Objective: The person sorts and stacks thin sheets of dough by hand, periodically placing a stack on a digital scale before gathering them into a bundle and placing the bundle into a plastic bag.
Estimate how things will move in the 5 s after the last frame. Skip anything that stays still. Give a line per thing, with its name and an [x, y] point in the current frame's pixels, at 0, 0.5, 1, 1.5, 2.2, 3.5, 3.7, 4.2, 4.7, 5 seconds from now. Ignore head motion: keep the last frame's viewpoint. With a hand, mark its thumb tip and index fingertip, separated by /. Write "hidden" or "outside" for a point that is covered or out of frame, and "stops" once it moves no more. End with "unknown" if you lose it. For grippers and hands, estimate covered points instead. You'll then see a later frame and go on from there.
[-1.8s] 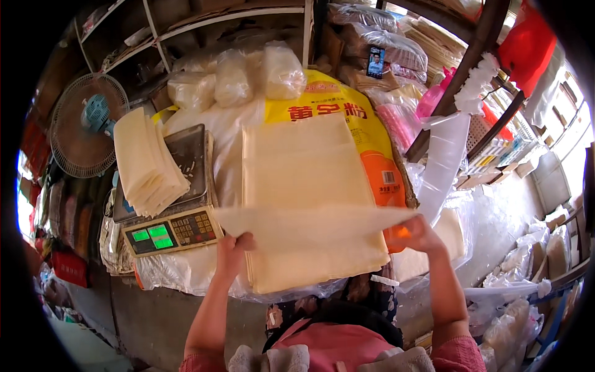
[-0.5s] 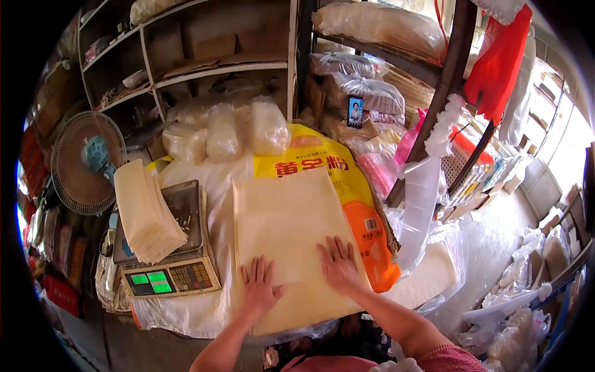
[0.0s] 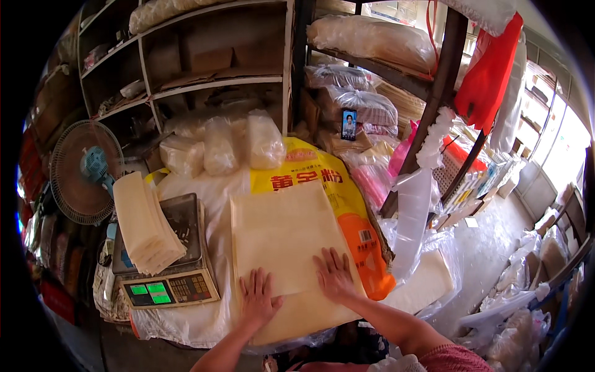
thin dough sheet: [291, 259] [291, 259] [310, 252] [291, 265] [293, 268] [271, 254] [204, 221] [142, 221] [134, 209] [134, 209]
left hand: [282, 298]/[269, 275] [277, 298]/[269, 274] [250, 286]/[240, 269] [270, 311]/[266, 296] [267, 301]/[259, 280] [276, 292]/[264, 272] [204, 262]/[174, 229] [121, 229]/[114, 213] [227, 307]/[205, 290] [269, 326]/[263, 309]
right hand: [319, 274]/[317, 257] [319, 272]/[317, 256] [296, 283]/[280, 264] [332, 293]/[328, 286] [332, 297]/[321, 269] [290, 275]/[290, 262] [286, 273]/[282, 256] [299, 297]/[297, 291] [274, 333]/[275, 329] [289, 305]/[285, 294]

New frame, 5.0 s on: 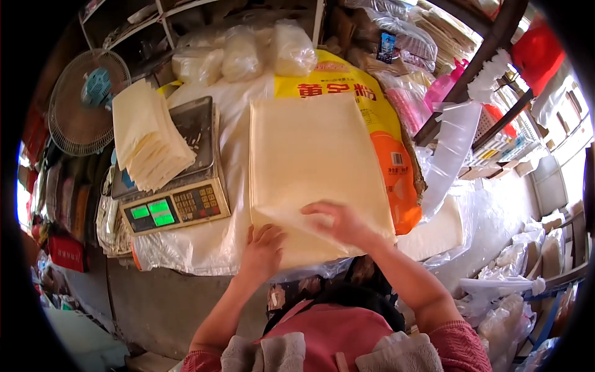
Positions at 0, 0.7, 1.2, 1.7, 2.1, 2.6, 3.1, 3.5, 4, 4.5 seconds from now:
thin dough sheet: [316, 172] [371, 36] [323, 169] [324, 169] [319, 171] [341, 159] [319, 181] [313, 178] [321, 169] [292, 166]
left hand: [284, 248]/[279, 227] [303, 242]/[291, 211] [278, 228]/[284, 220] [271, 183]/[258, 167] [298, 215]/[288, 191] [272, 191]/[265, 171] [281, 214]/[270, 193] [290, 217]/[289, 188] [299, 174]/[282, 151] [288, 193]/[267, 177]
right hand: [312, 224]/[308, 210] [420, 77]/[408, 58] [385, 232]/[376, 224] [378, 170]/[379, 161] [354, 181]/[357, 158] [324, 192]/[309, 169] [358, 207]/[358, 197] [350, 207]/[348, 173] [356, 170]/[364, 163] [321, 209]/[325, 188]

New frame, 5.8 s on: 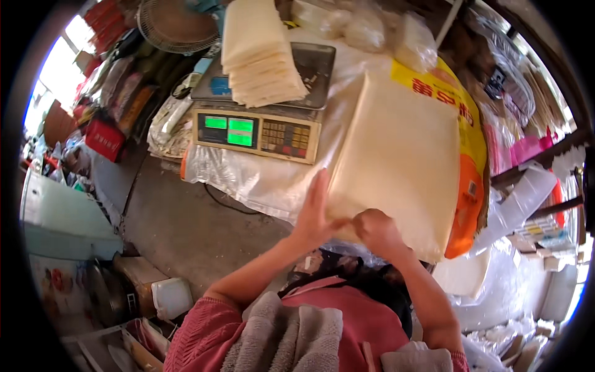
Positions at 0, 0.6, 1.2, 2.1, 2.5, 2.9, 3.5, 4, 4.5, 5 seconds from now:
thin dough sheet: [398, 163] [435, 141] [427, 149] [422, 168] [421, 164] [424, 159] [424, 169] [425, 167] [429, 164] [539, 94]
thin dough sheet: hidden hidden [420, 144] [415, 153] [411, 150] [418, 145] [416, 158] [419, 155] [397, 125] [397, 125]
left hand: [333, 209]/[324, 176] [365, 230]/[376, 202] [366, 222]/[374, 193] [457, 327]/[488, 303] [359, 180]/[386, 167] [369, 172]/[375, 168] [383, 199]/[382, 197] [377, 204]/[388, 193] [404, 163]/[403, 142] [404, 163]/[405, 143]
right hand: [361, 221]/[361, 222] [459, 138]/[454, 132] [463, 229]/[456, 209] [386, 230]/[398, 206] [400, 240]/[413, 209] [424, 231]/[426, 213] [400, 206]/[397, 207] [411, 214]/[410, 205] [457, 220]/[449, 212] [577, 139]/[572, 127]

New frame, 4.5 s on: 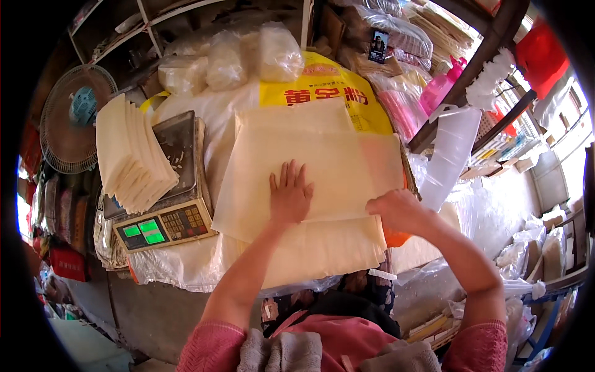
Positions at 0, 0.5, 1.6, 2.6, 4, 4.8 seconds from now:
thin dough sheet: [330, 177] [414, 40] [311, 195] [311, 172] [385, 200] [337, 155]
stack of folded dough sheets: [133, 156] [133, 156] [133, 156] [133, 156] [305, 174] [294, 184]
left hand: [310, 185]/[301, 165] [310, 184]/[304, 165] [278, 230]/[280, 207] [120, 140]/[98, 134] [292, 186]/[294, 182] [238, 170]/[229, 147]
right hand: [385, 216]/[373, 211] [488, 60]/[476, 49] [335, 236]/[328, 203] [333, 179]/[332, 159] [400, 222]/[398, 208] [353, 188]/[357, 155]

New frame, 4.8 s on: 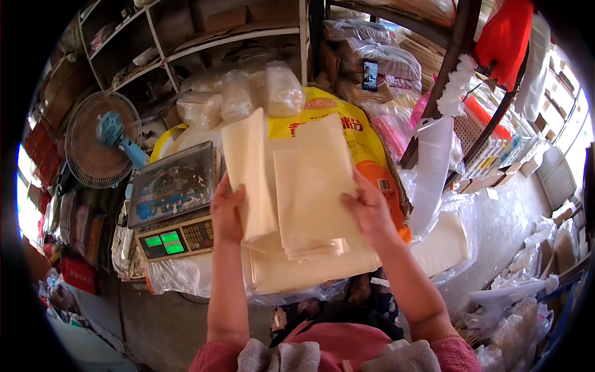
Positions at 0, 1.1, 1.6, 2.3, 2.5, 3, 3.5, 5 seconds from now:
thin dough sheet: [327, 172] [319, 191] hidden hidden hidden hidden hidden hidden
stack of folded dough sheets: [293, 197] [318, 195] [322, 201] [322, 179] [319, 180] [327, 194] [323, 181] [316, 188]
left hand: [248, 188]/[240, 170] [287, 197]/[299, 202] [285, 197]/[290, 201] [279, 186]/[293, 179] [285, 187]/[295, 181] [301, 208]/[305, 199] [291, 195]/[290, 190] [311, 188]/[293, 162]
right hand: [342, 198]/[345, 172] [335, 204]/[332, 189] [347, 206]/[344, 190] [365, 186]/[355, 170] [353, 187]/[344, 177] [345, 217]/[340, 200] [311, 207]/[313, 185] [352, 164]/[350, 157]

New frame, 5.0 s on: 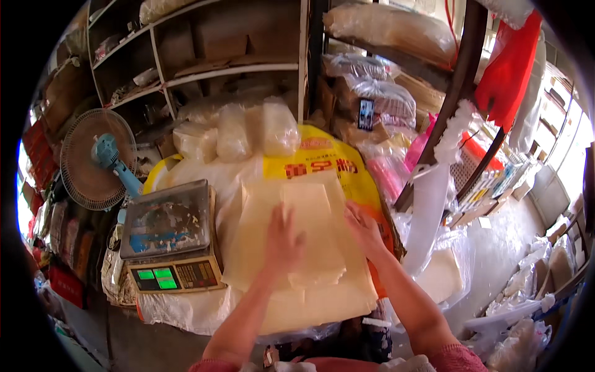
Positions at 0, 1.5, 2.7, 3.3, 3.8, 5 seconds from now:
clear plastic bag: hidden [396, 239] [340, 304] [341, 304] [318, 316] [327, 281]
left hand: [305, 236]/[288, 210] [350, 299]/[347, 286] [325, 318]/[320, 318] [299, 302]/[291, 300] [269, 290]/[258, 266] [290, 276]/[296, 269]
right hand: [346, 214]/[344, 206] [379, 276]/[384, 274] [339, 315]/[342, 310] [397, 277]/[385, 268] [343, 352]/[348, 339] [340, 280]/[333, 275]

